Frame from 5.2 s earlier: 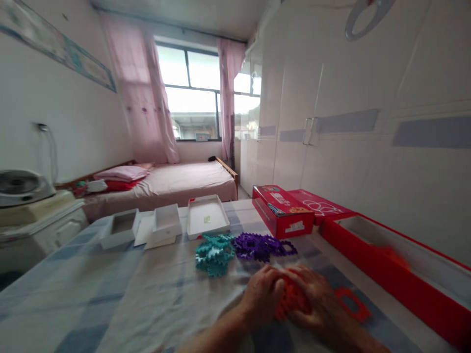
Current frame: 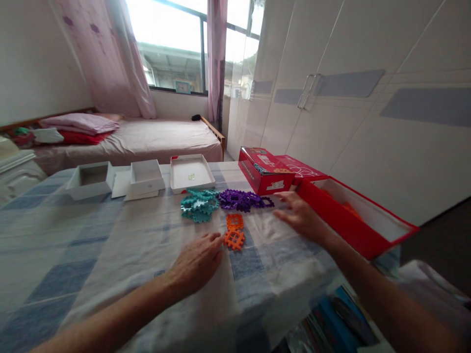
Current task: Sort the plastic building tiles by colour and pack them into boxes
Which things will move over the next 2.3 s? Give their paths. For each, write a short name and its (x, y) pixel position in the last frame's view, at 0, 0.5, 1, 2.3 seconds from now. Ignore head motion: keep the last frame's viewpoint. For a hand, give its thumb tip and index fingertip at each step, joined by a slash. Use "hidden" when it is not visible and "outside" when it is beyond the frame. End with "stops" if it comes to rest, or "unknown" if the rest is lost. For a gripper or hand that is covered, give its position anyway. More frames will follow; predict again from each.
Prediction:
left hand: (219, 253)/(228, 243) (220, 233)/(226, 232) stops
right hand: (291, 204)/(292, 189) (226, 241)/(224, 227) (235, 230)/(236, 221) (213, 182)/(205, 180)

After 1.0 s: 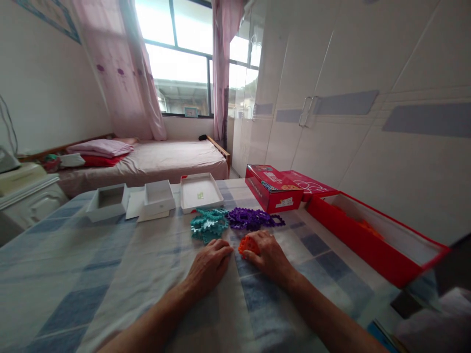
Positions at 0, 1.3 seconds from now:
right hand: (246, 252)/(246, 242) (222, 201)/(214, 199)

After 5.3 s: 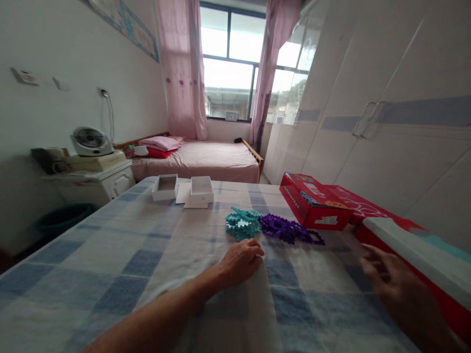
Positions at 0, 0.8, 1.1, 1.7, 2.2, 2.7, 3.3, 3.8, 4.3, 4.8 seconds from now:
small white box: (202, 189) (203, 193) (257, 238) (285, 278) (288, 282) stops
purple plastic tiles: (286, 229) (286, 229) (286, 229) (286, 229) (281, 226) (307, 223) (281, 284) stops
left hand: (257, 257)/(265, 258) (200, 200)/(202, 196) (243, 263)/(248, 261) (265, 255)/(268, 243) (259, 251)/(262, 232) (256, 249)/(257, 229) (257, 251)/(255, 233) (263, 258)/(266, 239) stops
right hand: (364, 262)/(363, 249) (286, 230)/(287, 219) (277, 242)/(280, 219) (281, 237)/(279, 225) (287, 230)/(284, 221) (311, 215)/(307, 211) (302, 234)/(299, 225) (308, 237)/(306, 229) (272, 222)/(271, 207) (278, 225)/(270, 216)

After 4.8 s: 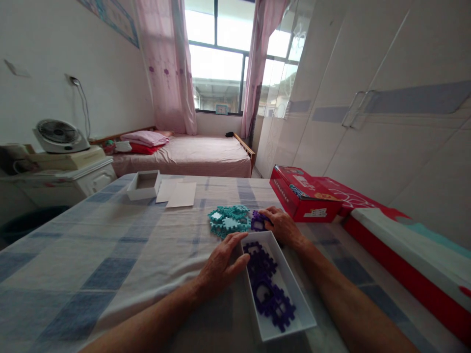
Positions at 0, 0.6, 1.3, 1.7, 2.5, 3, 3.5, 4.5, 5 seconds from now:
left hand: (247, 255)/(251, 235) (246, 255)/(250, 236) (247, 256)/(251, 236) (246, 255)/(250, 235) (247, 256)/(251, 235) (246, 257)/(254, 246) stops
right hand: (267, 221)/(259, 212) (272, 215)/(265, 209) (272, 230)/(263, 221) (271, 243)/(268, 224) (275, 263)/(255, 229) (278, 248)/(274, 236) (263, 219)/(263, 216) (261, 229)/(261, 215) (277, 270)/(260, 249)

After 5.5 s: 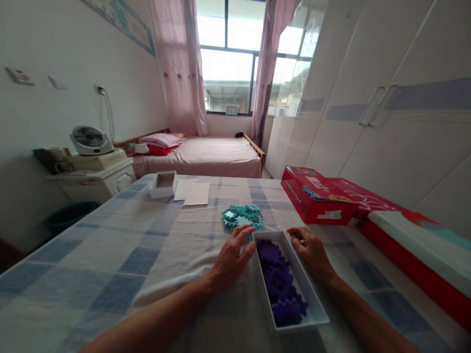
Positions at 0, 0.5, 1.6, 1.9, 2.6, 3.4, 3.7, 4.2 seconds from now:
small white box: (287, 280) (287, 280) (287, 280) (287, 280) (282, 288) (373, 290) (388, 276) (384, 271)
white printed card: (197, 194) (195, 193) (284, 252) (320, 274) (281, 276) (378, 277) (397, 267) (393, 264)
left hand: (253, 245)/(258, 230) (208, 206)/(199, 202) (254, 269)/(268, 277) (270, 336)/(270, 295) (280, 306)/(258, 269) (377, 302)/(335, 270) (402, 279)/(364, 262) (370, 279)/(339, 258)
right hand: (294, 237)/(287, 233) (294, 238)/(287, 234) (316, 248)/(308, 222) (338, 280)/(334, 253) (301, 271)/(295, 251) (404, 288)/(390, 262) (428, 281)/(409, 260) (376, 290)/(381, 262)

